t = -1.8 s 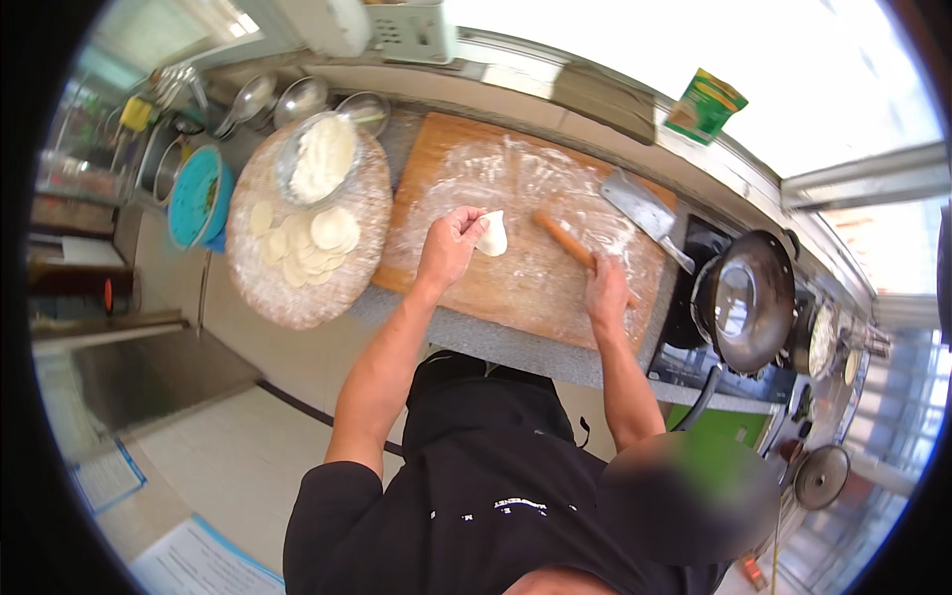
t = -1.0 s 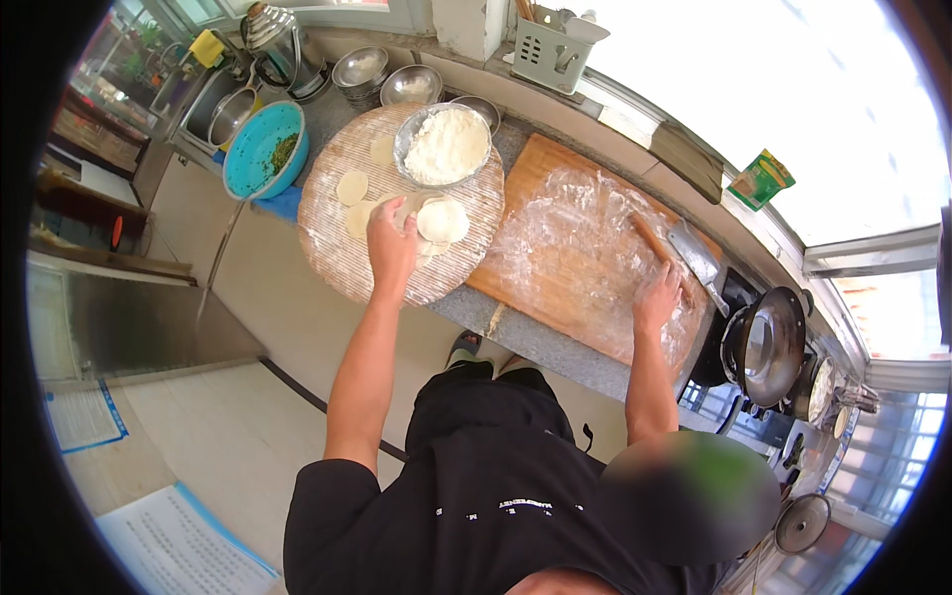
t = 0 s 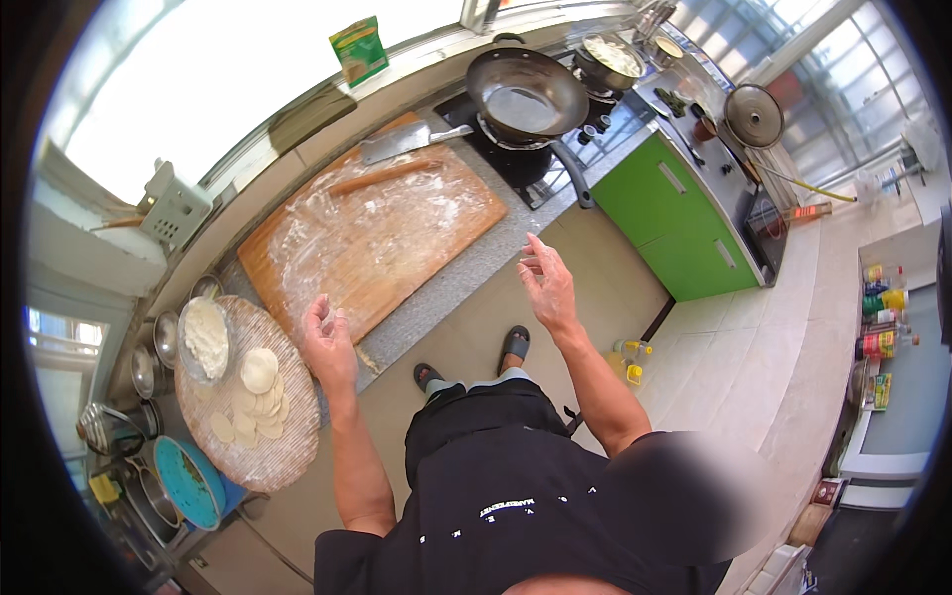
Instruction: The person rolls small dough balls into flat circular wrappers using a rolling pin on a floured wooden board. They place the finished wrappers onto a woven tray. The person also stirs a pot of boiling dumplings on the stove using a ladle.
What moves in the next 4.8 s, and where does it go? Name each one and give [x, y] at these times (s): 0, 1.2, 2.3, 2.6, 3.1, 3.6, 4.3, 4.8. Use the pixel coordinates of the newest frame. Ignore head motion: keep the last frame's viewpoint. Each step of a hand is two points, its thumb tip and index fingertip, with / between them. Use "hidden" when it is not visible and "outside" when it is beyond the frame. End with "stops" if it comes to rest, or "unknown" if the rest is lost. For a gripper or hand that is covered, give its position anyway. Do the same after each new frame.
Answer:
long-handled metal spatula: hidden [704, 121] [671, 129] [680, 117] [645, 45] [624, 42] [648, 49] [635, 49]
left hand: [337, 313]/[325, 298] [636, 157]/[629, 145] [627, 106]/[615, 100] [627, 96]/[616, 89] [615, 95]/[604, 89] [604, 99]/[594, 94] stops
right hand: [521, 269]/[529, 234] [691, 180]/[692, 172] [673, 150]/[677, 150] [680, 138]/[683, 140] [661, 52]/[653, 47] [631, 48]/[629, 47] [660, 46]/[655, 48] [652, 54]/[651, 55]

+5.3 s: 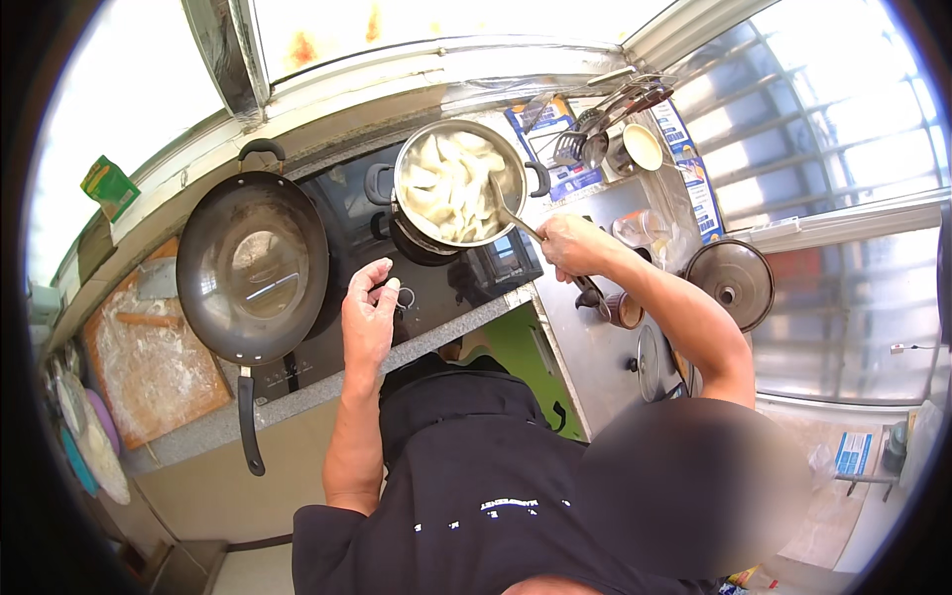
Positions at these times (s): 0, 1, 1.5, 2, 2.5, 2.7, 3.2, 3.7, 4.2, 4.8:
long-handled metal spatula: [530, 231] [505, 195] [510, 218] [554, 192] [500, 189] [508, 207] [560, 226] [532, 178] [534, 221] [535, 191]
right hand: [547, 251]/[542, 258] [518, 216]/[514, 193] [528, 227]/[516, 208] [588, 205]/[564, 185] [524, 205]/[520, 190] [527, 219]/[522, 207] [578, 241]/[575, 227] [547, 194]/[550, 194] [542, 234]/[542, 230] [545, 211]/[543, 204]

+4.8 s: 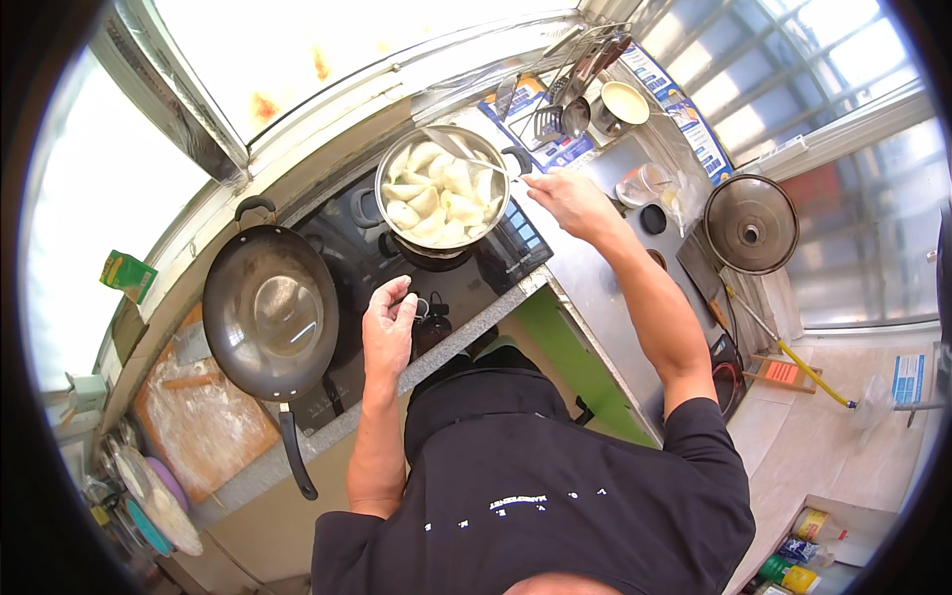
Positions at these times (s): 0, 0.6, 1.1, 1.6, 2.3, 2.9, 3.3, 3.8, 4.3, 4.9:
long-handled metal spatula: [513, 176] [499, 218] [499, 207] [481, 226] [456, 227] [589, 246] [584, 256] [573, 252] [575, 258] [578, 273]
left hand: [411, 297]/[404, 278] [415, 297]/[409, 278] [418, 292]/[413, 273] [415, 293]/[409, 275] [418, 303]/[413, 285] [423, 310]/[417, 294] [431, 331]/[423, 315] [446, 382]/[437, 369] [452, 409]/[442, 398] [414, 449]/[400, 434]
right hand: [527, 193]/[526, 186] [518, 231]/[523, 225] [530, 233]/[520, 220] [516, 250]/[504, 240] [481, 256]/[475, 241] [592, 274]/[587, 263] [591, 277]/[583, 276] [582, 264]/[576, 262] [584, 260]/[580, 255] [506, 292]/[490, 285]

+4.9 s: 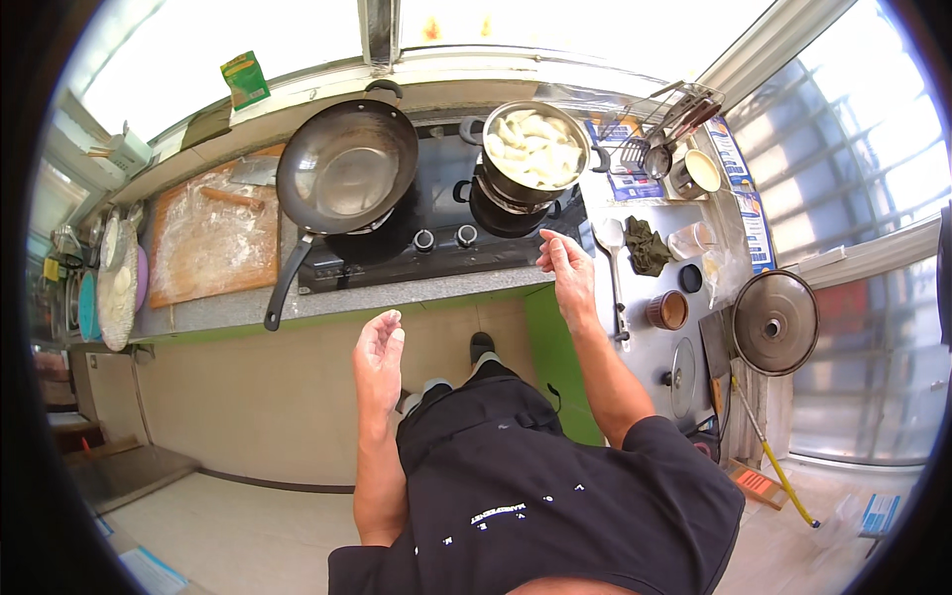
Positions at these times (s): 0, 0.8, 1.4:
left hand: [398, 330]/[394, 313] [245, 380]/[245, 365] [169, 389]/[168, 380]
right hand: [552, 240]/[541, 232] [303, 282]/[296, 272] [152, 305]/[152, 308]

